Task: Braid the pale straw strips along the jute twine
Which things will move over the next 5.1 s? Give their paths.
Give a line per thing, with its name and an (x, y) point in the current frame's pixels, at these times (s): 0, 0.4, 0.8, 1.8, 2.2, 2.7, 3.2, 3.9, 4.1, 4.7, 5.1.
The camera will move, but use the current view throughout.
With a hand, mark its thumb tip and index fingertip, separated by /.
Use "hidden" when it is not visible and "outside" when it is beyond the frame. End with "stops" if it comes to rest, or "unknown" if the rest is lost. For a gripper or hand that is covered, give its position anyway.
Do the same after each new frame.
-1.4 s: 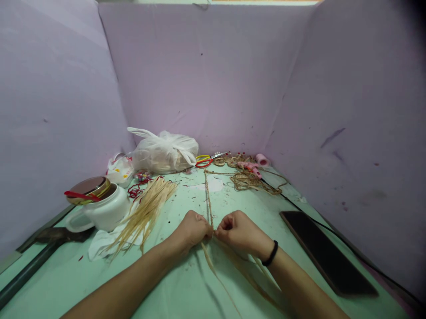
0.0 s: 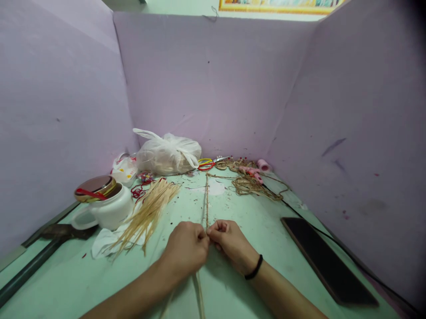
left hand: (205, 240)/(204, 251) (205, 231)/(207, 233) (207, 238)/(205, 240) (204, 241)/(200, 242) (206, 240)/(205, 242) (200, 241)/(202, 249) (211, 245)/(202, 260) (204, 244)/(202, 247) unknown
right hand: (208, 235)/(210, 238) (206, 232)/(212, 236) (209, 239)/(210, 236) (212, 252)/(208, 258) (214, 230)/(215, 232) (209, 240)/(212, 242) (208, 241)/(210, 238) (213, 245)/(213, 249) (214, 254)/(209, 261) (207, 239)/(209, 246) (209, 242)/(209, 245)

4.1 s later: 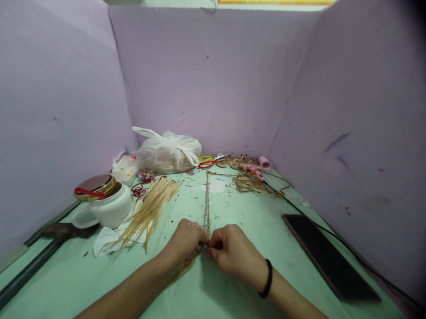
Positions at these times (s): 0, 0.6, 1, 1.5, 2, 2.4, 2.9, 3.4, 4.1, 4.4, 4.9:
right hand: (215, 252)/(210, 258) (208, 237)/(210, 243) (210, 240)/(210, 242) (210, 242)/(209, 241) (209, 242)/(209, 241) (211, 245)/(210, 247) (210, 255)/(210, 263) (205, 238)/(210, 240) (208, 244)/(210, 243) (208, 242)/(211, 242) (214, 248)/(212, 247)

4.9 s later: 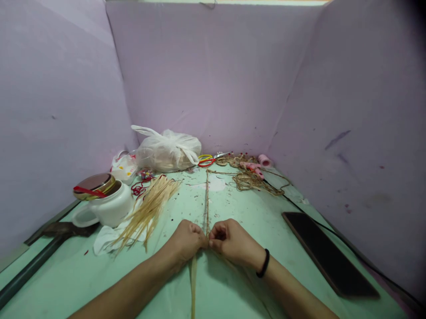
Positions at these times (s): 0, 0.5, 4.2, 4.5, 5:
braided straw and jute cord: (208, 231) (209, 231) (201, 180) (193, 162) (208, 164)
left hand: (206, 245)/(202, 246) (206, 244)/(205, 247) (183, 196)/(188, 203) (183, 169)/(186, 175) (203, 165)/(203, 169)
right hand: (213, 246)/(212, 245) (215, 254)/(213, 263) (251, 142)/(254, 142) (207, 153)/(204, 160) (209, 160)/(209, 168)

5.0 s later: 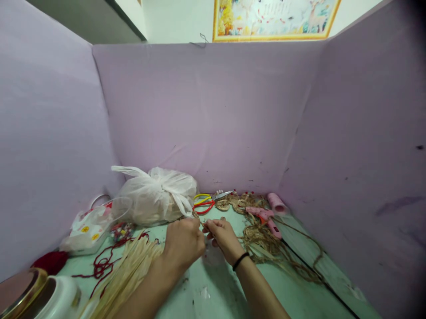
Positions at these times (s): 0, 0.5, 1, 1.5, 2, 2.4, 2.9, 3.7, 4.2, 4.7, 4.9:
braided straw and jute cord: (203, 225) (212, 228) (203, 229) (204, 230) (203, 227) (206, 229) stops
left hand: (195, 230)/(197, 233) (204, 238)/(206, 236) (198, 225)/(202, 230) (196, 224)/(197, 228) (199, 226)/(201, 229) (204, 235)/(206, 240) (204, 234)/(208, 240) (206, 232)/(208, 238) stops
right hand: (204, 218)/(206, 229) (214, 217)/(217, 225) (205, 230)/(208, 224) (202, 228)/(204, 229) (207, 230)/(205, 228) (209, 227)/(208, 227) (215, 226)/(212, 225) (206, 226)/(209, 222) (208, 227)/(209, 223) (205, 224)/(206, 223) (206, 226)/(205, 224)

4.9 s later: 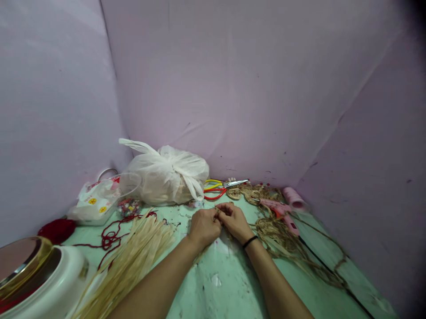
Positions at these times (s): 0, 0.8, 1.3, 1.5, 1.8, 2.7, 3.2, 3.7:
braided straw and jute cord: (218, 214) (224, 221) (225, 223) (224, 223) (221, 223) (216, 212) stops
left hand: (215, 220)/(218, 221) (219, 223)/(219, 227) (219, 224)/(220, 227) (218, 223)/(219, 227) (213, 215)/(214, 218) (212, 210)/(213, 216) stops

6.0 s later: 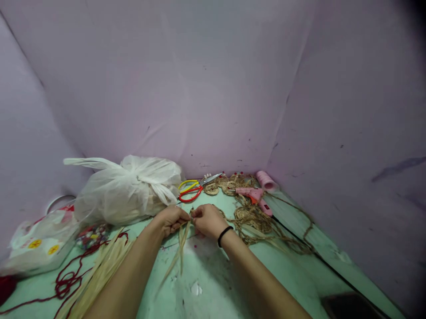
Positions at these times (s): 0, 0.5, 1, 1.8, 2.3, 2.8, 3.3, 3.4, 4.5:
left hand: (192, 218)/(182, 218) (194, 219)/(183, 218) (194, 219)/(184, 219) (191, 224)/(187, 224) (189, 225)/(189, 226) (190, 223)/(190, 228) (193, 218)/(194, 222) (194, 217)/(192, 222) (193, 222)/(192, 225)
right hand: (198, 223)/(192, 222) (198, 221)/(195, 223) (193, 220)/(194, 221) (193, 222)/(194, 223) (194, 222)/(192, 224) (194, 220)/(192, 223) (195, 220)/(195, 223) (195, 219)/(195, 222) (201, 218)/(202, 221)

